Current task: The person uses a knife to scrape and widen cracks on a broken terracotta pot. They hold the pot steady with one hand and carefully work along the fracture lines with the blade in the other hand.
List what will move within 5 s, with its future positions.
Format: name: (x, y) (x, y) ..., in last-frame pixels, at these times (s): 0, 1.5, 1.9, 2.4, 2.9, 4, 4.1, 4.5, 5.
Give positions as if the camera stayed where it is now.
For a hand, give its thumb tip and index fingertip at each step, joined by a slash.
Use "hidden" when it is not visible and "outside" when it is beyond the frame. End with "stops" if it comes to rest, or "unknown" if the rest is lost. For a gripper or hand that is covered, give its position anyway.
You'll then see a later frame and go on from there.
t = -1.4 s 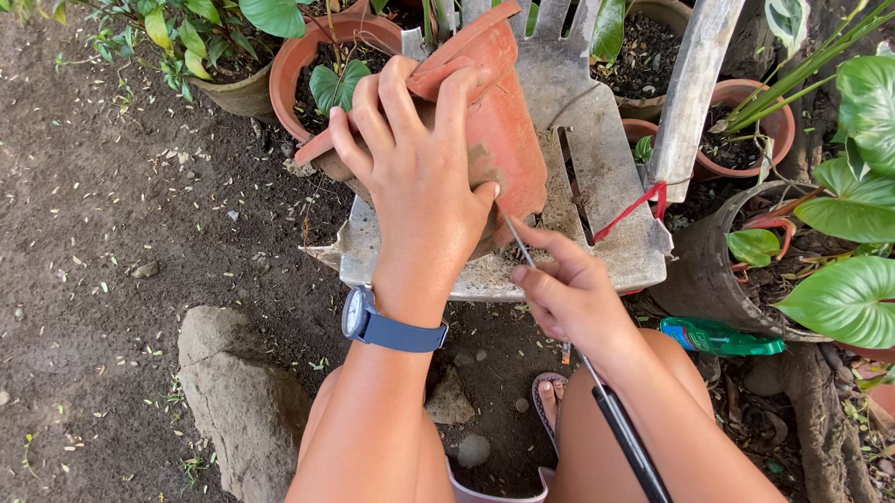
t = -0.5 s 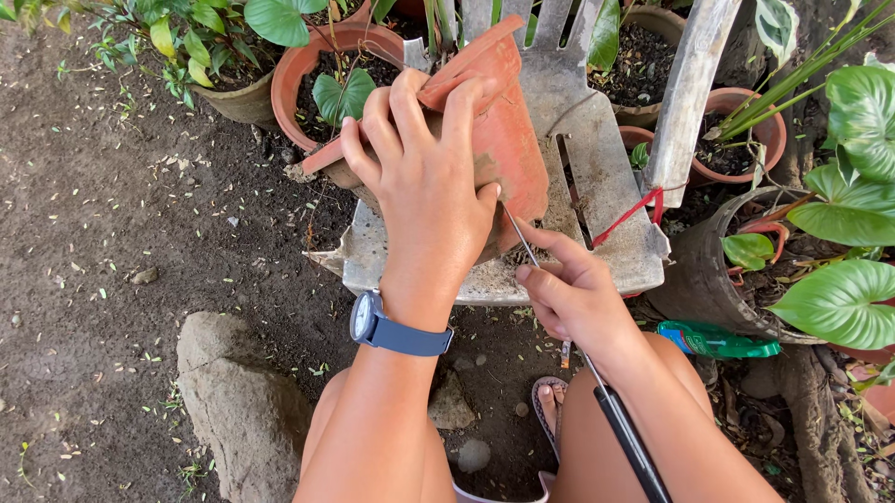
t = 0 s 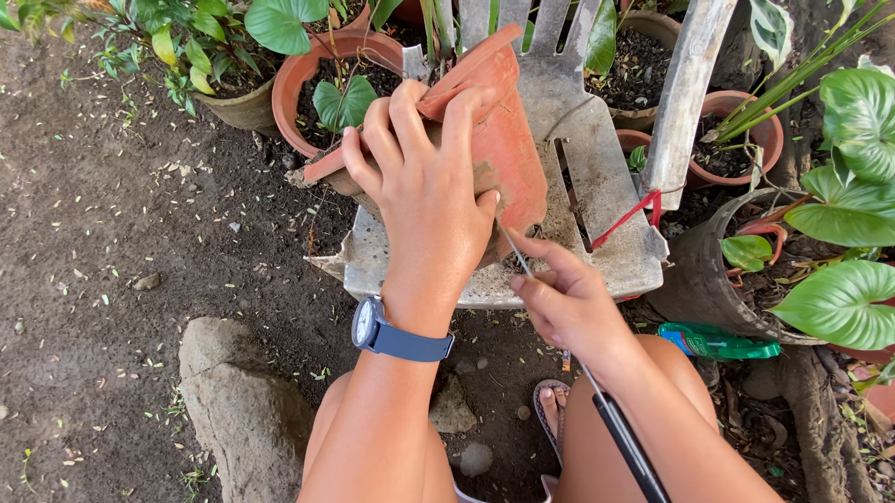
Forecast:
cracked terracotta plant pot: (457, 155) (457, 156) (458, 157) (458, 159) (466, 164) (456, 176) (456, 177) (446, 187) (448, 164)
black-handled kitchen knife: (583, 366) (590, 371) (590, 373) (589, 373) (581, 371) (631, 407) (620, 400) (611, 388) (601, 356)
left hand: (494, 193)/(482, 91) (492, 201)/(480, 95) (493, 200)/(481, 97) (494, 201)/(480, 97) (498, 210)/(482, 101) (462, 180)/(406, 75) (466, 173)/(414, 70) (466, 178)/(397, 88) (481, 162)/(412, 84)
right hand: (518, 281)/(508, 236) (527, 282)/(518, 239) (522, 286)/(512, 241) (522, 285)/(510, 238) (524, 288)/(511, 242) (579, 283)/(544, 289) (570, 274)/(537, 289) (534, 245)/(514, 288) (541, 240)/(540, 295)

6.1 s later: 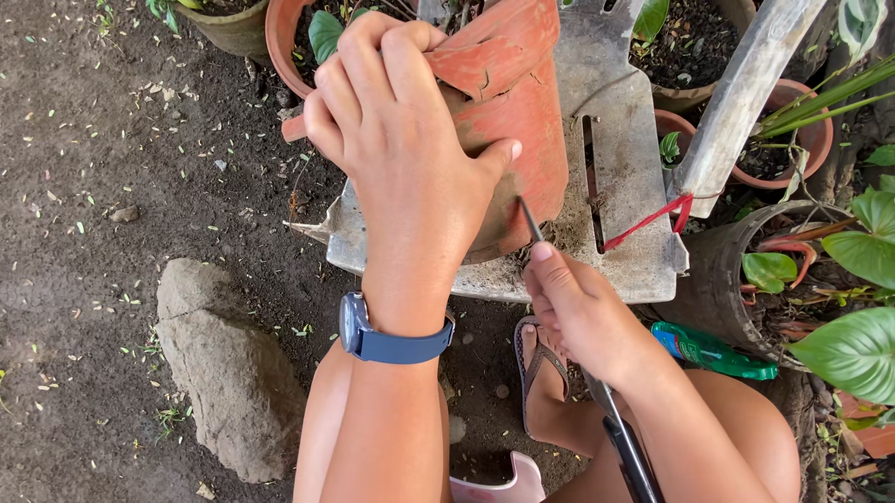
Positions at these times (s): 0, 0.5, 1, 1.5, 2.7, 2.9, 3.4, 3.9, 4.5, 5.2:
cracked terracotta plant pot: (468, 137) (468, 142) (465, 144) (468, 142) (472, 137) (476, 135) (489, 131) stops
black-handled kitchen knife: (594, 370) (585, 375) (589, 375) (588, 379) (581, 387) (576, 385) (572, 384) (584, 376) (572, 377) (566, 388)
left hand: (515, 142)/(433, 36) (517, 144)/(435, 43) (519, 148)/(442, 46) (521, 145)/(445, 40) (518, 150)/(448, 43) (515, 154)/(448, 44) (515, 158)/(450, 47) (510, 159)/(449, 49) stops
right hand: (546, 250)/(540, 304) (536, 248)/(531, 306) (539, 244)/(535, 308) (531, 254)/(527, 303) (521, 257)/(518, 297) (525, 258)/(522, 293) (519, 253)/(517, 292) (528, 246)/(518, 282) (518, 249)/(512, 293) (506, 259)/(503, 293)

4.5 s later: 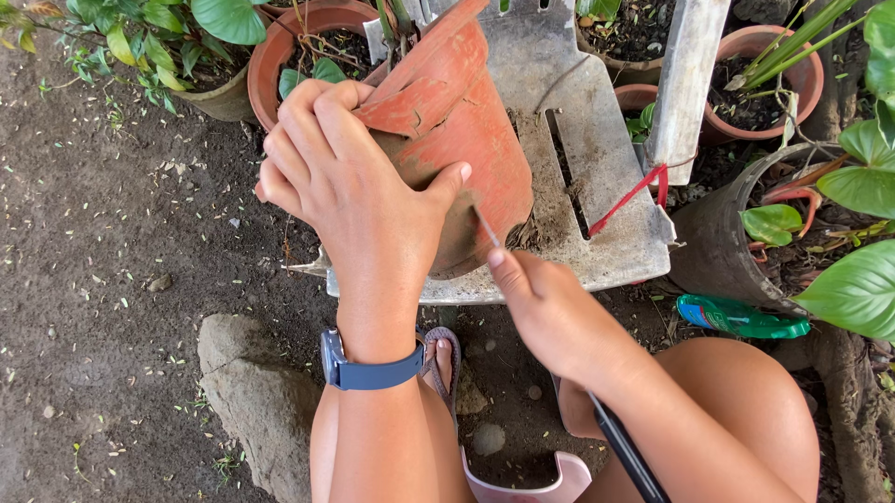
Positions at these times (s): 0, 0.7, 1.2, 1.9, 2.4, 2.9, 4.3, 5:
right hand: (496, 252)/(505, 294) (483, 265)/(494, 297) (491, 256)/(503, 296) (496, 250)/(503, 285) (503, 246)/(510, 282) (491, 253)/(501, 291) (495, 246)/(502, 294) (485, 255)/(496, 292)

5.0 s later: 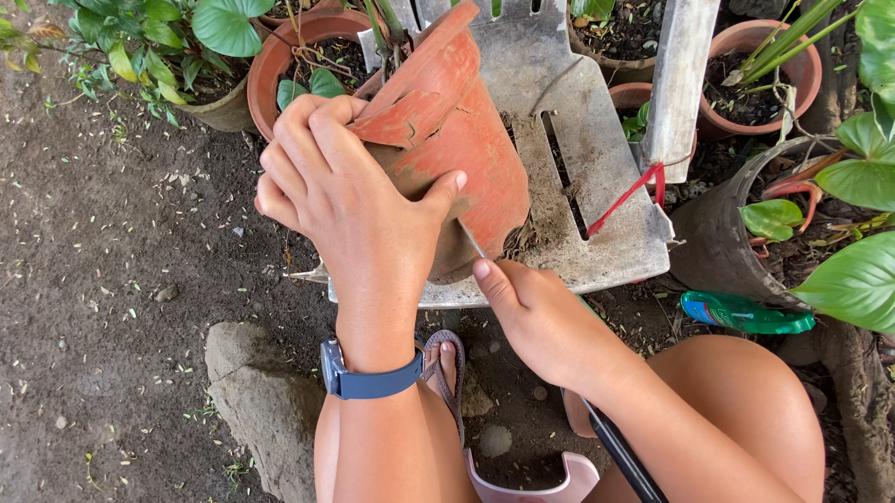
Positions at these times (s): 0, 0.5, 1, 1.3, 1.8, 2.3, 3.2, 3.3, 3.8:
black-handled kitchen knife: (566, 379) (571, 372) (579, 370) (583, 363) (580, 365) (568, 374) (577, 368) (568, 381) (578, 381)

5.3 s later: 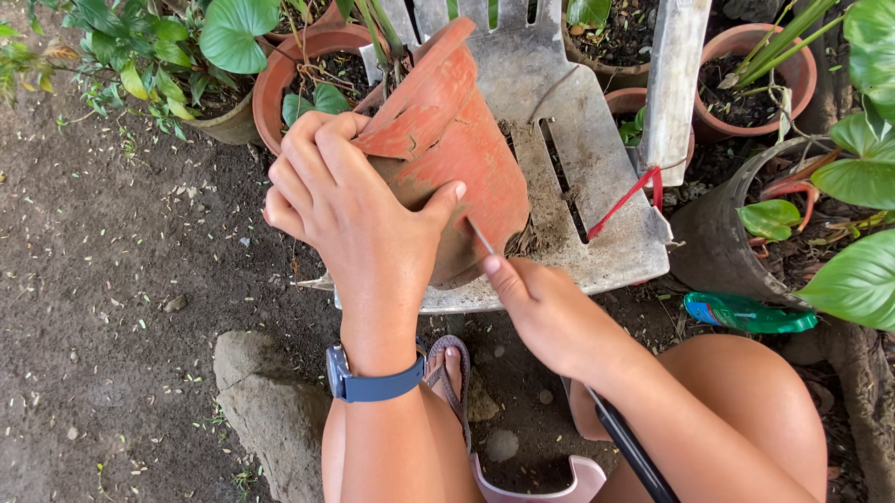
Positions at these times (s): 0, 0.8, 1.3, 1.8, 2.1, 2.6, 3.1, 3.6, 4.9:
cracked terracotta plant pot: (427, 168) (393, 180) (330, 172) (359, 172) (375, 166) (390, 156) stops
black-handled kitchen knife: (576, 374) (605, 367) (565, 360) (627, 355) (649, 363) (620, 343) (609, 345) (596, 350) (606, 351)
left hand: (457, 195)/(356, 126) (437, 199)/(353, 107) (373, 162)/(323, 90) (398, 163)/(353, 80) (444, 186)/(353, 91) (456, 178)/(362, 82) (452, 183)/(359, 87) (454, 183)/(359, 88) (459, 185)/(363, 92)
right hand: (495, 259)/(510, 300) (614, 206)/(567, 219) (558, 214)/(537, 201) (578, 217)/(591, 103) (561, 286)/(577, 251) (549, 253)/(566, 170) (548, 266)/(551, 218) (537, 269)/(530, 220) (543, 267)/(536, 224)

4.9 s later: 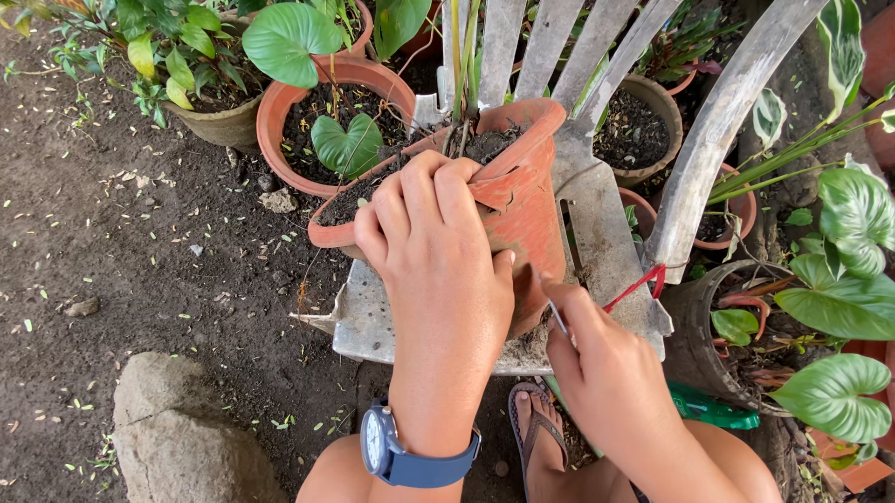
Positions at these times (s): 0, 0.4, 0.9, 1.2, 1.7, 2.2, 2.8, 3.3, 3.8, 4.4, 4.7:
black-handled kitchen knife: (606, 416) (594, 424) (599, 421) (589, 434) (591, 429) (599, 416) (603, 414) (603, 409) (594, 418) (595, 416) (599, 405)
right hand: (550, 336)/(548, 298) (549, 346)/(540, 293) (549, 336)/(543, 291) (543, 351)/(532, 295) (544, 353)/(531, 294) (545, 340)/(538, 297) (551, 336)/(547, 295) (546, 333)/(544, 290) (548, 344)/(536, 285) (542, 334)/(541, 295) (540, 329)/(541, 290)

